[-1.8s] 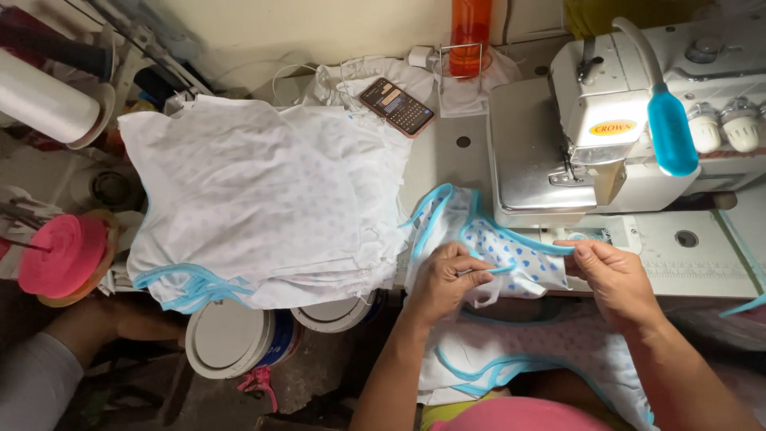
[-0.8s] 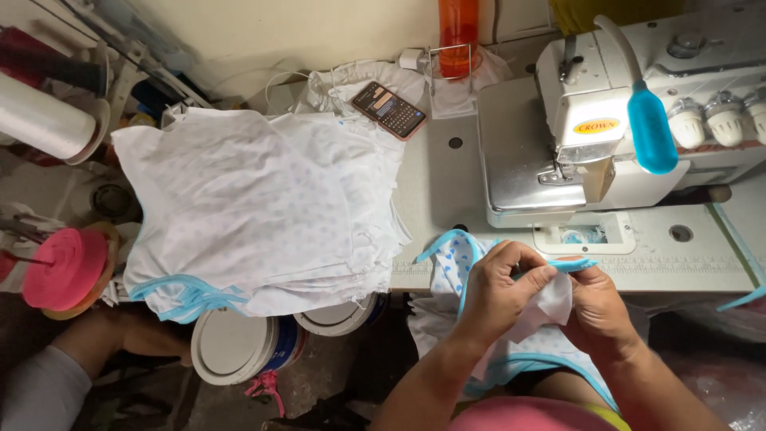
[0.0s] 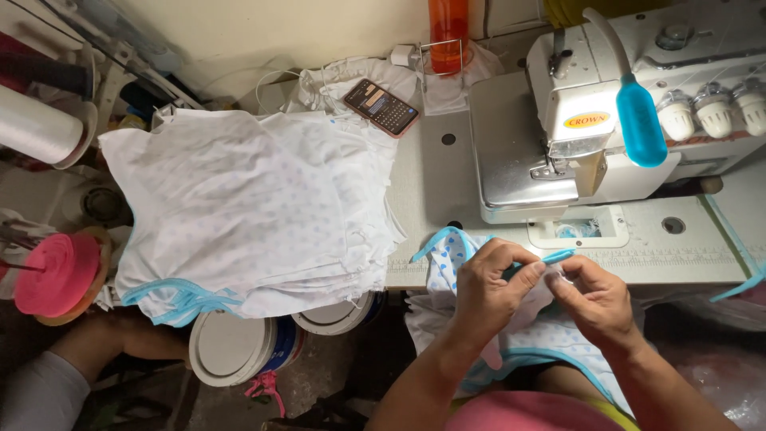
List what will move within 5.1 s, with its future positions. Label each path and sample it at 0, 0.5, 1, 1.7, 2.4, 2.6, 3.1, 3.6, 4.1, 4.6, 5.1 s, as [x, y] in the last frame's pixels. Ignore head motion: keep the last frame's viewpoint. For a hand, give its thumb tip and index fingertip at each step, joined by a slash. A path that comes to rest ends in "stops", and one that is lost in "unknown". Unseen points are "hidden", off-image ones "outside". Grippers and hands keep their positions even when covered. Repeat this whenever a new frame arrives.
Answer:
white dotted baby vest with blue trim: [527, 305] [524, 295] [526, 348] [434, 214] [448, 200] [450, 206] [443, 203] [443, 198] [445, 201] [448, 203] [446, 197]
left hand: [542, 265]/[537, 267] [528, 271]/[526, 273] [512, 295]/[502, 293] [559, 184]/[550, 186] [542, 146]/[526, 132] [539, 133]/[522, 88] [543, 126]/[526, 91] [545, 128]/[527, 97] [538, 146]/[536, 140] [537, 210]/[530, 219] [540, 178]/[543, 150]
right hand: [551, 285]/[549, 270] [561, 290]/[568, 282] [545, 333]/[517, 326] [558, 230]/[549, 216] [560, 205]/[562, 185] [551, 214]/[564, 185] [549, 216]/[564, 184] [548, 217]/[565, 184] [549, 218]/[565, 186] [564, 209]/[548, 205] [653, 203]/[659, 194]

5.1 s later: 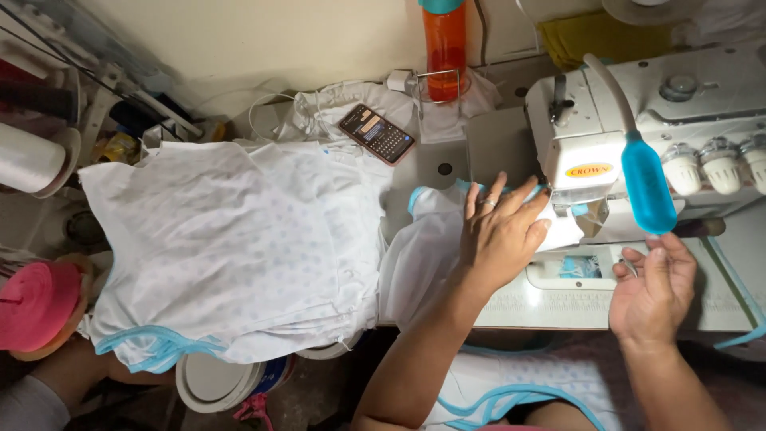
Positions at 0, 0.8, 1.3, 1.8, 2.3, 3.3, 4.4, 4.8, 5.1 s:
white dotted baby vest with blue trim: [445, 239] [552, 331] [626, 315] [527, 331] [518, 329] [518, 294] [544, 307] [545, 325] [539, 350]
left hand: [543, 225]/[546, 197] [598, 293]/[580, 288] [582, 347]/[544, 338] [541, 335]/[539, 318] [546, 339]/[528, 276] [537, 263]/[564, 263] [603, 281]/[589, 278] [583, 308]/[584, 302] [578, 309]/[584, 311]
right hand: [659, 253]/[666, 244] [675, 256]/[663, 240] [686, 295]/[678, 283] [545, 379]/[554, 342] [540, 340]/[541, 309] [578, 270]/[568, 271] [602, 290]/[594, 278] [600, 335]/[612, 324] [603, 322]/[589, 305]

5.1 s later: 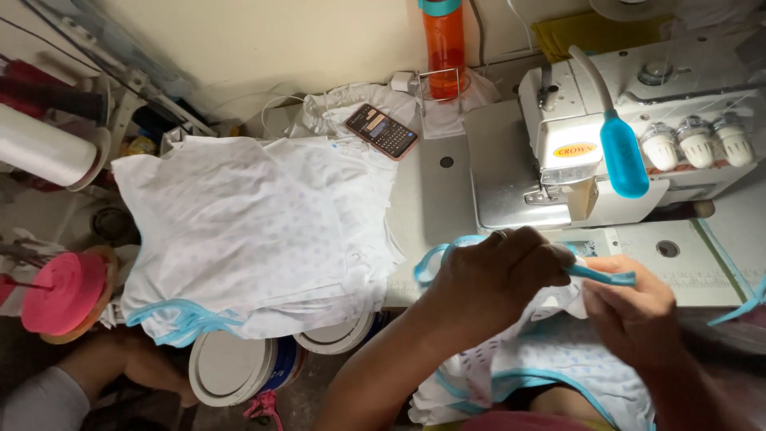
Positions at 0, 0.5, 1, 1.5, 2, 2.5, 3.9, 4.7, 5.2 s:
white dotted baby vest with blue trim: [527, 311] [487, 265] [500, 268] [506, 266] [505, 251] [512, 233] [473, 214] [489, 229] [491, 233]
left hand: [557, 267]/[561, 266] [508, 187]/[508, 185] [545, 212]/[540, 211] [543, 212]/[537, 211] [537, 181]/[537, 176] [529, 157]/[519, 114] [522, 202]/[521, 211] [537, 268]/[545, 262] [555, 310]/[553, 305]
right hand: [587, 287]/[574, 273] [539, 323]/[531, 319] [552, 257]/[554, 245] [561, 267]/[553, 270] [562, 253]/[556, 249] [553, 260]/[550, 258] [551, 200]/[542, 196] [566, 301]/[565, 283] [579, 319]/[589, 269]

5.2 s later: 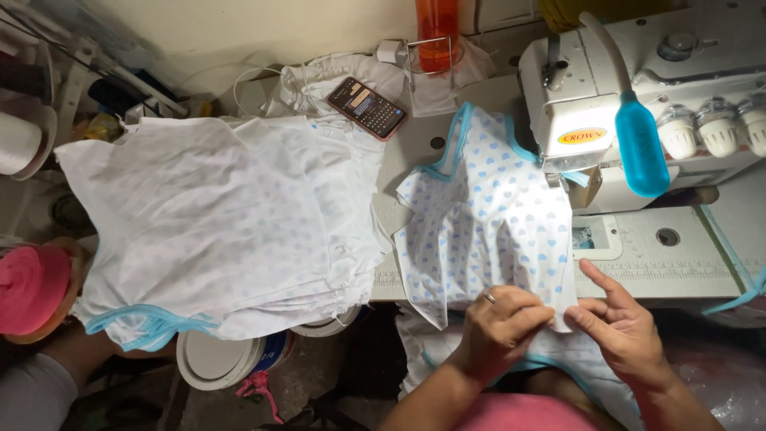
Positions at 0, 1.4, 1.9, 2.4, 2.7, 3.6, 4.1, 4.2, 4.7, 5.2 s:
white dotted baby vest with blue trim: [485, 221] [461, 206] [580, 333] [207, 152] [219, 227] stops
white dotted baby vest with blue trim: [545, 353] [545, 353] [545, 353] [545, 353] [545, 353] [539, 366] [447, 374] [433, 350] [442, 261] [449, 260]
left hand: [553, 314]/[552, 309] [447, 200]/[441, 184] [533, 300]/[548, 289] outside [161, 334]/[136, 305] [484, 332]/[482, 310] [366, 327]/[359, 344] [369, 265]/[365, 285] [452, 273]/[472, 271] [484, 283]/[480, 277]
right hand: [574, 314]/[587, 261] [540, 280]/[555, 212] [673, 296]/[657, 275] [445, 166]/[449, 163] [432, 330]/[433, 328] [624, 384]/[624, 399] [578, 342]/[572, 346] [568, 307]/[560, 308] [523, 302]/[540, 280] [545, 264]/[544, 262]

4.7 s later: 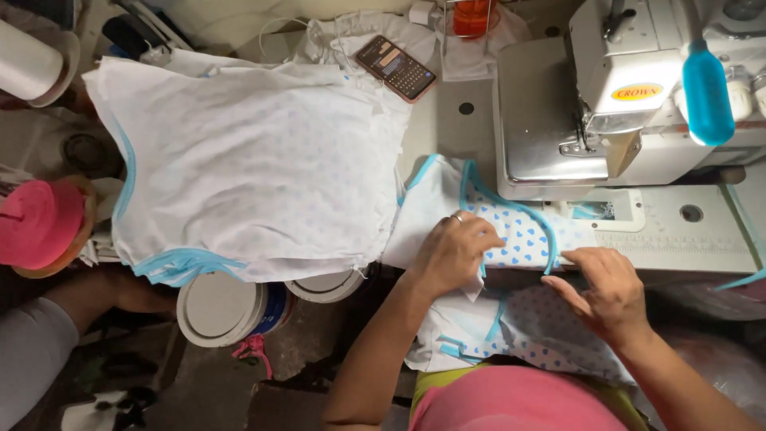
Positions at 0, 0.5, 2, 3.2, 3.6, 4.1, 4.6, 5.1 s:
white dotted baby vest with blue trim: [479, 221] [484, 222] [489, 257] [528, 322] [455, 184] [471, 192] [479, 180] [477, 182]
left hand: [478, 240]/[498, 239] [513, 250]/[510, 243] [561, 264]/[560, 258] [518, 275]/[514, 274] [577, 156]/[570, 152] [583, 165]/[577, 166] [577, 142]/[570, 144] [573, 108]/[565, 82]
right hand: [546, 273]/[566, 252] [571, 237]/[570, 235] [585, 278]/[568, 269] [547, 312]/[536, 291] [562, 202]/[554, 188] [577, 215]/[572, 201] [583, 193]/[581, 177] [567, 207]/[582, 177]

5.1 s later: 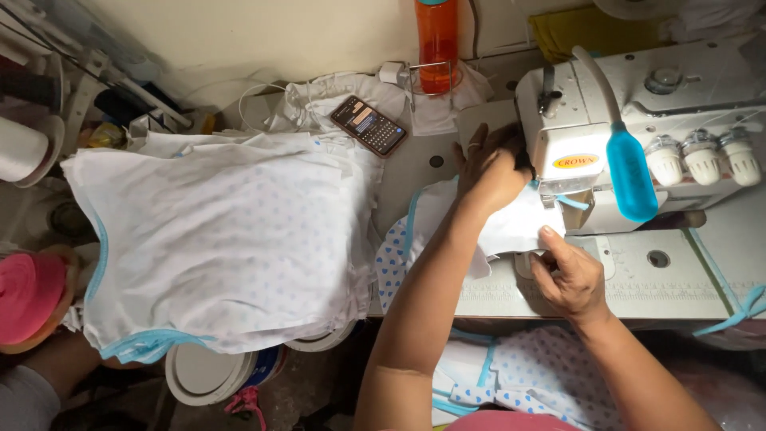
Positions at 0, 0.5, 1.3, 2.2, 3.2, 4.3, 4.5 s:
white dotted baby vest with blue trim: [449, 233] [469, 229] [459, 226] [441, 244] [441, 239] [596, 285] [606, 296]
left hand: [531, 163]/[523, 138] [529, 171]/[524, 139] [535, 177]/[531, 166] [521, 207]/[523, 214] [519, 214]/[529, 188] [626, 282]/[620, 270] [582, 306]/[563, 294]
right hand: [538, 255]/[547, 227] [542, 253]/[548, 226] [548, 249]/[551, 230] [558, 225]/[552, 221] [697, 222]/[695, 217] [667, 274]/[628, 244] [645, 280]/[642, 282]

